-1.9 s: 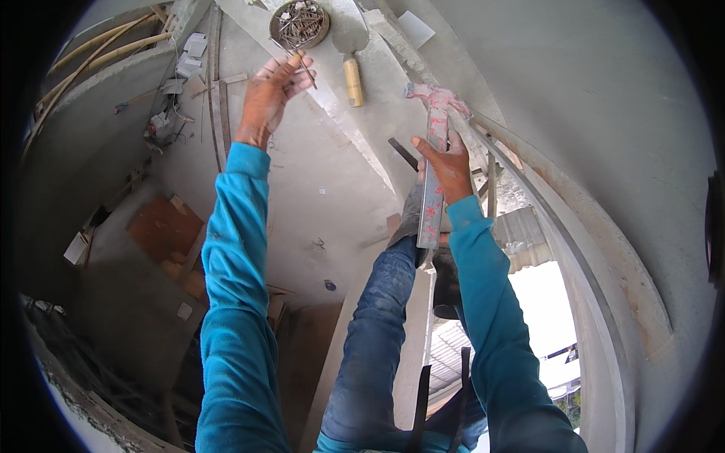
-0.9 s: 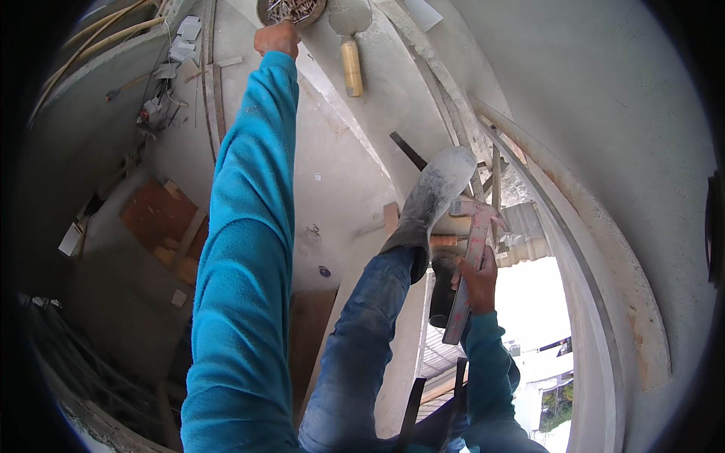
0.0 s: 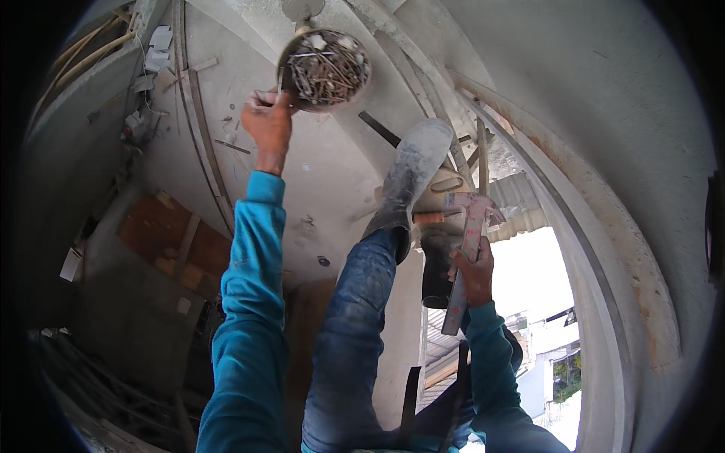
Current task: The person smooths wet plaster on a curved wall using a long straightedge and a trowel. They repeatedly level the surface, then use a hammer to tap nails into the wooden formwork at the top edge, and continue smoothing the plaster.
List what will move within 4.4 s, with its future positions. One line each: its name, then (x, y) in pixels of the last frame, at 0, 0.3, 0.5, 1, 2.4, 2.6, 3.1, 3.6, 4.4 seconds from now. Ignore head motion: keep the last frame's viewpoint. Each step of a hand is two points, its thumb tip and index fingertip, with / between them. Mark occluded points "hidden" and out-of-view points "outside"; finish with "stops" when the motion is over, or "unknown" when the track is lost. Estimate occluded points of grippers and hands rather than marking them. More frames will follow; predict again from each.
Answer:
red and grey claw hammer: (469, 247) (474, 252) (471, 258) (468, 252) outside outside outside outside outside
round tin of nails: (324, 70) (371, 102) (376, 102) (376, 102) (376, 102) (376, 102) (376, 102) (376, 102) hidden
long steel nail: (280, 83) (335, 102) (348, 101) hidden hidden hidden hidden hidden hidden
left hand: (286, 89)/(276, 97) (334, 111)/(331, 118) (346, 111)/(337, 110) (349, 91)/(341, 88) outside (460, 452)/(510, 441) unknown
right hand: (453, 250)/(464, 244) (458, 257)/(469, 251) (457, 263)/(466, 257) (450, 259)/(460, 251) outside outside outside outside outside

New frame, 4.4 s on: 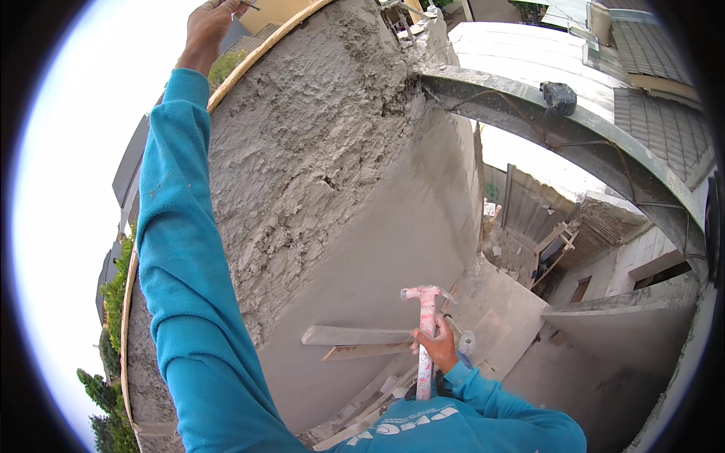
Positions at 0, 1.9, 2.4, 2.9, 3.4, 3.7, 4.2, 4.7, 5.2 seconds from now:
red and grey claw hammer: (427, 328) (451, 301) (447, 301) (444, 236) (388, 19) outside hidden hidden hidden
long steel nail: (247, 5) (259, 29) (270, 21) (279, 12) hidden hidden hidden hidden hidden
left hand: outside/(236, 2) (275, 22)/(272, 26) (284, 10)/(285, 17) (294, 6)/(297, 10) (301, 19)/(303, 14) (304, 16)/(304, 11) (302, 17)/(303, 19) (297, 17)/(296, 10) (302, 18)/(301, 18)
right hand: (414, 332)/(424, 326) (440, 305)/(449, 296) (436, 309)/(445, 299) (436, 254)/(444, 228) (369, 31)/(384, 5) outside outside outside outside

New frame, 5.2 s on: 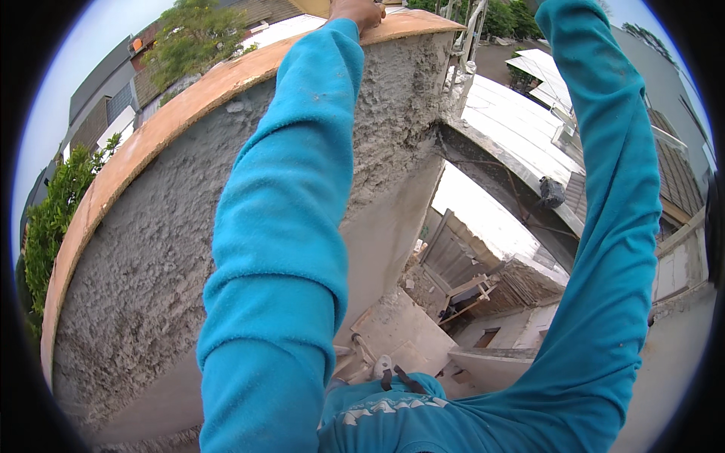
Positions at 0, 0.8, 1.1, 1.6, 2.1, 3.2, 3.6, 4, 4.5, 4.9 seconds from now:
red and grey claw hammer: hidden hidden hidden (521, 184) (508, 269) hidden hidden hidden (173, 108) (173, 108)
long grey metal straightedge: (342, 351) (342, 351) (342, 351) (342, 351) (342, 351) (342, 351) (280, 355) (284, 351) (310, 332) (317, 290)
left hand: (363, 16)/(360, 15) (363, 13)/(361, 13) (371, 17)/(363, 21) (365, 7)/(360, 15) outside (134, 385)/(134, 379) (268, 330)/(247, 345) (274, 328)/(256, 343) (302, 332)/(261, 327) (312, 314)/(239, 273)
right hand: outside outside outside (512, 196)/(528, 163) (498, 281)/(518, 251) (197, 87)/(183, 73) unknown

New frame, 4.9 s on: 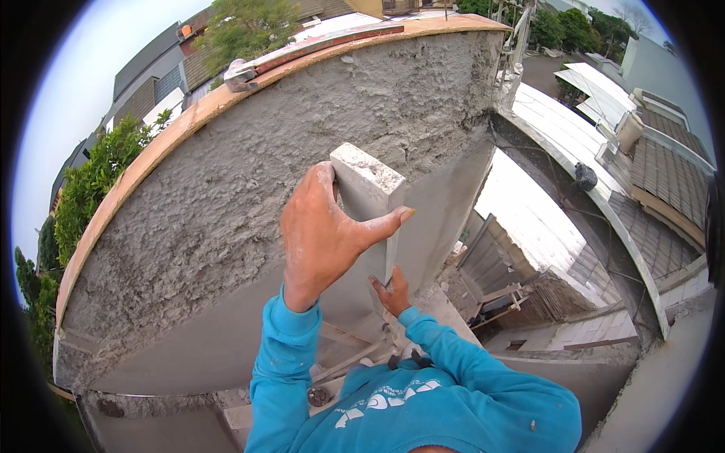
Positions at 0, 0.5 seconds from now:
long grey metal straightedge: (379, 243) (442, 154)
left hand: (399, 216)/(341, 177) (179, 84)/(166, 104)
right hand: (370, 279)/(382, 268) (424, 172)/(441, 171)

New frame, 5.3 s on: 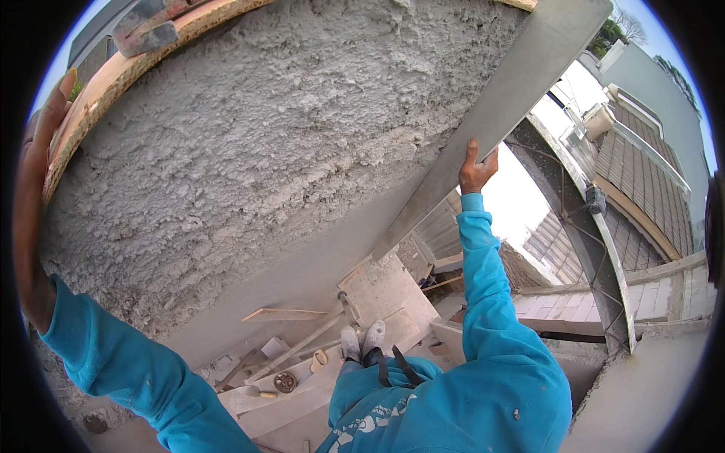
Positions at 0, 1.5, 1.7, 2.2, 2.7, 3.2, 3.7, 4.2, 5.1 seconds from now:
long grey metal straightedge: (481, 130) (481, 199) (490, 211) (470, 196) (459, 170) (455, 164) (483, 137) (467, 113) (443, 117)
left hand: (72, 88)/(69, 111) (511, 235)/(465, 190) (524, 250)/(484, 200) (359, 196)/(331, 178) (326, 193)/(319, 196) (327, 195)/(321, 203) (320, 212)/(321, 204) (323, 206)/(310, 194) (478, 1)/outside
right hand: (471, 140)/(482, 133) (415, 279)/(438, 254) (406, 278)/(412, 266) (415, 245)/(420, 240) (416, 216)/(420, 212) (415, 204)/(419, 201) (411, 211)/(415, 204) (404, 210)/(407, 204) (402, 209)/(410, 204)

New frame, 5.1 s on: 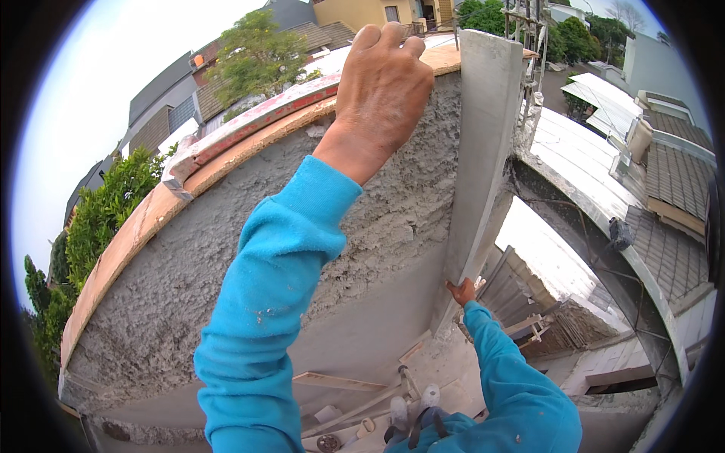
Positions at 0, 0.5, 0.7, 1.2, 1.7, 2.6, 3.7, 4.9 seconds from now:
long grey metal straightedge: (476, 187) (479, 187) (475, 185) (473, 191) (475, 190) (452, 281) (386, 352) (361, 360)
left hand: (418, 83)/(398, 75) (422, 80)/(403, 72) (416, 81)/(397, 74) (383, 63)/(370, 30) (221, 257)/(202, 209) (423, 337)/(379, 310) (406, 364)/(382, 363) (327, 371)/(327, 355)
right hand: (445, 283)/(455, 278) (445, 284)/(455, 279) (444, 283)/(455, 278) (444, 283)/(454, 278) (446, 283)/(455, 281) (410, 352)/(414, 342) (388, 349)/(389, 336) (380, 319)/(392, 300)

